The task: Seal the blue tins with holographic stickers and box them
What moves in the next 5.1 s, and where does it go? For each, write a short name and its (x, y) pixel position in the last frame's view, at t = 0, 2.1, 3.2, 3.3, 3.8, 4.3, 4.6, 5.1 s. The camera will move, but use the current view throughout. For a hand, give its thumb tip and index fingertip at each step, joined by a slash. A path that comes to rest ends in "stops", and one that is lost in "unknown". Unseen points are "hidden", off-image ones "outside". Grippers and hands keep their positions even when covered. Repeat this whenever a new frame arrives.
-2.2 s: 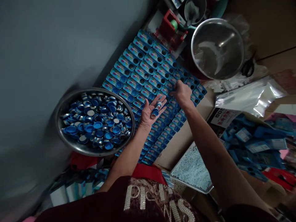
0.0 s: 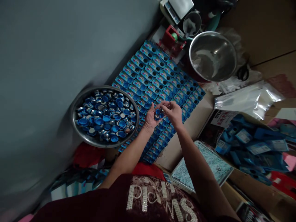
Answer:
handful of small blue and silver tins: (158, 114) (154, 110) (153, 114) (153, 114) (155, 110) (130, 68) (135, 74) (142, 74)
left hand: (152, 102)/(163, 99) (146, 98)/(157, 93) (144, 102)/(156, 98) (144, 103)/(157, 98) (152, 95)/(163, 94) (130, 59)/(134, 59) (134, 74)/(138, 68) (146, 72)/(150, 67)
right hand: (161, 108)/(164, 108) (160, 82)/(163, 82) (158, 89)/(158, 87) (158, 91)/(158, 88) (159, 103)/(157, 101) (156, 73)/(156, 71) (154, 72)/(155, 69) (148, 73)/(146, 72)

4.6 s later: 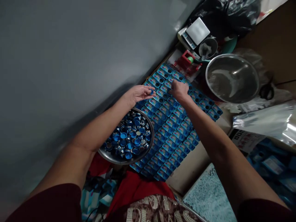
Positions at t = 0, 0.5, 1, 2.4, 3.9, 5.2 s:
handful of small blue and silver tins: (152, 93) (158, 93) hidden hidden hidden hidden
handful of small blue and silver tins: hidden hidden hidden hidden (134, 123) (125, 126)
left hand: (150, 93)/(155, 87) (162, 91)/(167, 87) unknown
right hand: (169, 89)/(169, 87) (163, 91)/(162, 91) (167, 87)/(166, 84) (164, 96)/(161, 94) (163, 110)/(167, 111) (158, 97)/(158, 95)

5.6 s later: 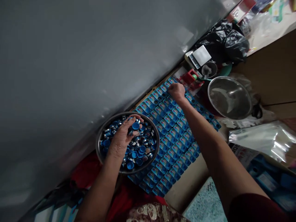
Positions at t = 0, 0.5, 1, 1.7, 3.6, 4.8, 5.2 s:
handful of small blue and silver tins: (135, 127) (141, 120) (138, 127) (136, 124) (140, 128) (139, 132) (142, 128)
left hand: (137, 118)/(139, 119) (143, 109)/(144, 111) (139, 117)/(139, 118) (127, 111)/(138, 111) (133, 118)/(143, 116) (135, 121)/(143, 119) (138, 117)/(145, 114)
right hand: (170, 91)/(169, 90) (162, 94)/(162, 94) (153, 115)/(151, 113) (163, 91)/(167, 93) (162, 94)/(164, 95) unknown

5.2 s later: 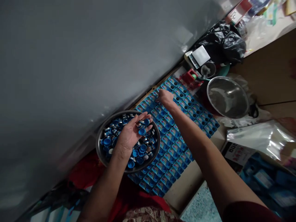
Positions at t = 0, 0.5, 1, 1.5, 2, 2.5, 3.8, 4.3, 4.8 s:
handful of small blue and silver tins: (143, 126) (154, 115) (167, 96) (163, 88) (163, 89) (161, 87) (173, 93) (172, 97) (169, 98)
left hand: (139, 115)/(147, 112) (152, 107)/(157, 102) (170, 89)/(173, 87) (165, 80)/(168, 82) (165, 83)/(167, 82) (164, 82)/(165, 81) (174, 90)/(179, 86) (177, 96)/(180, 91) (173, 92)/(175, 92)
right hand: (157, 101)/(159, 97) (162, 108)/(159, 108) (185, 85)/(182, 84) (175, 86)/(179, 84) (166, 93)/(165, 91) (175, 88)/(174, 86) (184, 93)/(186, 91) (180, 98)/(177, 91) (190, 97)/(187, 94)

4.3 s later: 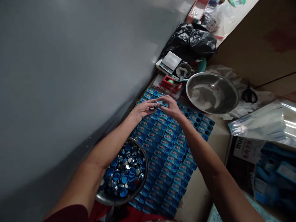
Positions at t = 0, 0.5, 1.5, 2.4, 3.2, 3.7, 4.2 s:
handful of small blue and silver tins: (153, 109) (150, 110) (155, 112) (154, 113) (169, 115) (154, 111) (156, 110)
left hand: (156, 106)/(159, 100) (153, 103)/(155, 102) (159, 107)/(159, 105) (155, 112)/(158, 107) (170, 114)/(173, 109) (157, 109)/(159, 106) (160, 109)/(162, 107)
right hand: (160, 107)/(155, 102) (171, 103)/(168, 100) (161, 106)/(161, 104) (159, 112)/(156, 108) (173, 110)/(170, 109) (182, 105)/(180, 103) unknown

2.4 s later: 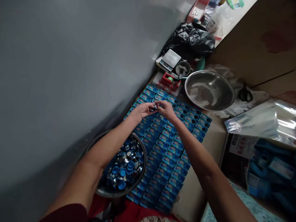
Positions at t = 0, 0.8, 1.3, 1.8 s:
handful of small blue and silver tins: (154, 108) (168, 110) (154, 107) (156, 105)
left hand: (155, 108)/(158, 103) (170, 110)/(173, 105) (157, 104)/(159, 101) (160, 105)/(162, 102)
right hand: (159, 107)/(155, 104) (172, 106)/(170, 105) (181, 102)/(180, 100) unknown

